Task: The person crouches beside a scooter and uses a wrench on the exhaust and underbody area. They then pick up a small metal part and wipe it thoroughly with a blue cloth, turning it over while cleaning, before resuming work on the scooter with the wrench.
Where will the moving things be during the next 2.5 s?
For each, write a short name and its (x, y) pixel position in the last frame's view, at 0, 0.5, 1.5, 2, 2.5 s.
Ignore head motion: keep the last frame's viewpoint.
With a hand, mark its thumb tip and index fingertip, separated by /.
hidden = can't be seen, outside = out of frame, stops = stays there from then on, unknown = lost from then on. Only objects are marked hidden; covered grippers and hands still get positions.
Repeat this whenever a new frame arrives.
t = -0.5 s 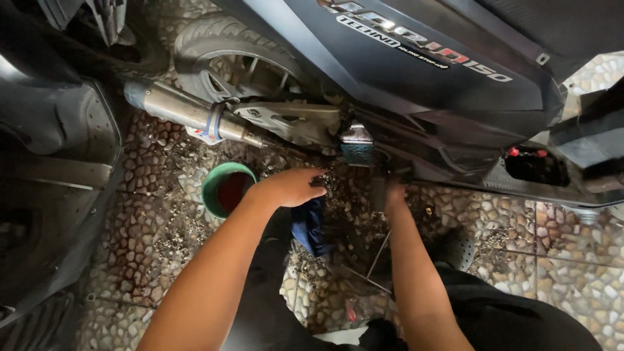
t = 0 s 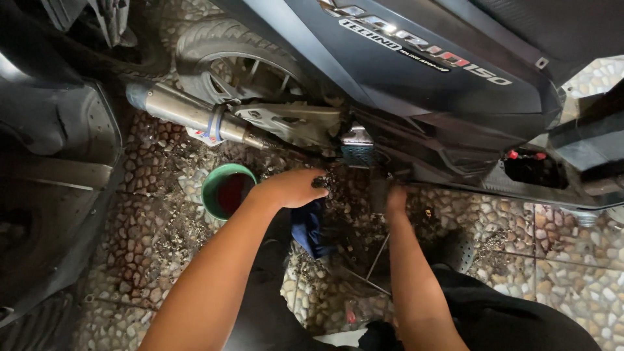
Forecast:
right hand: (397, 183)/(398, 187) (400, 173)/(375, 170) (391, 185)/(402, 185) (401, 164)/(384, 159) (398, 167)/(382, 163)

